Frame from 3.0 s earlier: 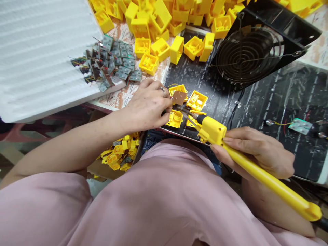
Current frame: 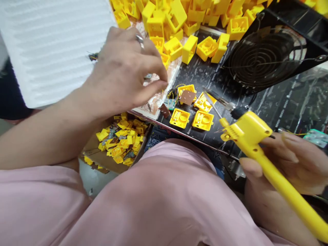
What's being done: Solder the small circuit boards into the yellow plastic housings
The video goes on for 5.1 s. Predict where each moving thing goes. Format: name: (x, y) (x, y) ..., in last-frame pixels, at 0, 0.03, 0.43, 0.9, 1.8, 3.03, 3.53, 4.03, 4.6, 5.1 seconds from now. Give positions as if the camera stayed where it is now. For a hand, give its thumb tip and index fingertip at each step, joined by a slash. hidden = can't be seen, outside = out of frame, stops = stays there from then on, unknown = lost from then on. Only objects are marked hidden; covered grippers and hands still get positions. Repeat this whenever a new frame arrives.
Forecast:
yellow soldering gun: hidden hidden (245, 130) (229, 122) (284, 157) (249, 155) (250, 153) (248, 158) (246, 162) (254, 159)
yellow plastic housing: (203, 121) (203, 121) (203, 121) (200, 120) (196, 119) stops
left hand: (166, 81)/(162, 83) (160, 79)/(157, 82) (157, 87)/(162, 92) (162, 86)/(160, 88) (181, 113)/(179, 118) (183, 111)/(178, 115) (185, 106)/(180, 110) (184, 115)/(178, 118) stops

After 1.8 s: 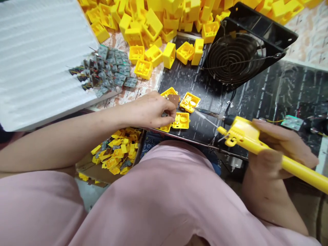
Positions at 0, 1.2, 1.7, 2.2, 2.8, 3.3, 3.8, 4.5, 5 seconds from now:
yellow soldering gun: (259, 146) (232, 148) (233, 147) (232, 151) (231, 155) (237, 151) (240, 146) (241, 144) (222, 149)
left hand: (169, 117)/(168, 121) (171, 114)/(167, 118) (172, 110)/(169, 113) (172, 118)/(168, 121) (174, 117)/(168, 121) (174, 116)/(168, 120) (172, 120)/(169, 123) (171, 111)/(173, 115) (172, 111)/(172, 116)
right hand: (259, 152)/(262, 116) (224, 152)/(224, 152) (218, 145)/(225, 149) unknown

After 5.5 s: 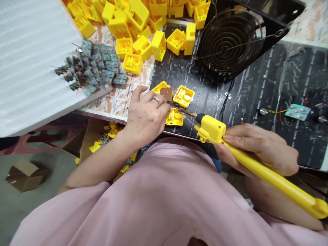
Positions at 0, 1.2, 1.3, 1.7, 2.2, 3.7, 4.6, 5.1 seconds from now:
yellow soldering gun: (228, 143) (243, 138) (243, 138) (259, 138) (245, 126) (215, 109) (213, 108) (197, 102)
yellow plastic housing: (133, 64) (133, 64) (133, 64) (147, 79) (162, 94) (157, 110) (164, 115) (164, 115)
yellow plastic housing: (142, 48) (142, 48) (142, 48) (142, 48) (142, 48) (194, 113) (197, 119) (191, 119)
left hand: (167, 106)/(166, 113) (99, 151)/(111, 139) (101, 144)/(113, 135) (165, 64)/(166, 46) (157, 115)/(163, 99) (162, 120)/(158, 95) (162, 107)/(165, 92) (57, 2)/(74, 10)
right hand: (211, 141)/(222, 145) (230, 133)/(260, 124) (230, 133)/(259, 124) (252, 135)/(279, 125) (215, 136)/(218, 118) (196, 124)/(194, 115) (197, 128)/(197, 116) (176, 121)/(177, 109)

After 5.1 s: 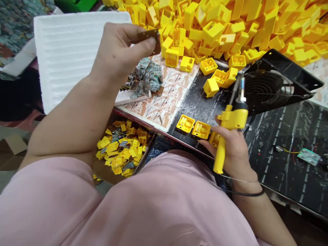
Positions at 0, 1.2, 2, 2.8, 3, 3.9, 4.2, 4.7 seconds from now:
yellow soldering gun: (228, 126) (263, 158) (243, 162) (234, 161) (241, 161) (244, 166) (238, 169) (247, 167)
yellow plastic housing: (215, 139) (227, 138) stops
small wired circuit board: (150, 40) (170, 123) hidden hidden hidden hidden hidden hidden
left hand: (166, 45)/(161, 45) (173, 112)/(166, 114) (182, 123)/(180, 126) (182, 123)/(180, 125) (182, 123)/(180, 125) (183, 125)/(180, 129) (183, 128)/(178, 130) (184, 129)/(179, 130)
right hand: (201, 137)/(209, 128) (238, 157)/(291, 139) (227, 160)/(242, 153) (218, 160)/(228, 163) (227, 159)/(234, 163) (227, 165)/(236, 160) (223, 165)/(231, 168) (240, 167)/(240, 171)

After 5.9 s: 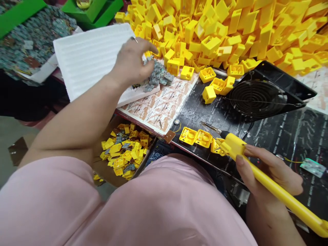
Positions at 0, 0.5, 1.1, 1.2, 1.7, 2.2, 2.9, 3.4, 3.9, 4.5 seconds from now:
yellow soldering gun: (245, 160) (245, 163) (247, 159) (254, 159) (261, 158) (229, 138) (224, 138) (238, 148) (231, 140) (244, 148)
white foam tray: (95, 68) (98, 70) (102, 66) stops
small wired circuit board: hidden (164, 65) (183, 53) (191, 71) (190, 101) (190, 101) (190, 105) (183, 115) (191, 111) (190, 122)
left hand: (153, 59)/(155, 54) (159, 60)/(154, 60) (182, 62)/(181, 37) (185, 77)/(184, 56) (191, 94)/(194, 87) (186, 86)/(171, 88) (185, 109)/(180, 110) (186, 118)/(181, 114) (184, 114)/(183, 113) (187, 129)/(186, 129)
right hand: (233, 155)/(249, 147) (235, 156)/(247, 148) (234, 154)/(250, 145) (238, 155)/(265, 144) (234, 157)/(249, 140) (204, 151)/(210, 141) (201, 149)/(205, 139) (213, 148)/(217, 146) (205, 150)/(211, 140) (215, 151)/(219, 144)

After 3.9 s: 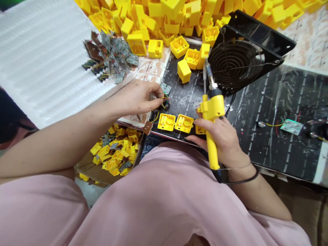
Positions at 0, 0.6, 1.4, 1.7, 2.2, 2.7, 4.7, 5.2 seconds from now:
yellow soldering gun: (212, 119) (224, 125) (251, 160) (229, 160) (227, 160) (236, 158) (234, 146) hidden
small wired circuit board: (163, 96) (164, 109) (155, 95) (154, 95) (154, 95) (153, 95) hidden (164, 114)
left hand: (161, 100)/(161, 100) (167, 117)/(167, 117) (176, 118)/(171, 120) (176, 118)/(171, 119) (176, 118)/(171, 119) (175, 118)/(170, 119) (177, 113)/(172, 118) (188, 76)/(187, 63)
right hand: (189, 135)/(191, 124) (198, 134)/(198, 126) (245, 160)/(256, 136) (216, 159)/(220, 157) (211, 158)/(218, 161) (223, 158)/(224, 160) (222, 147)/(222, 149) unknown

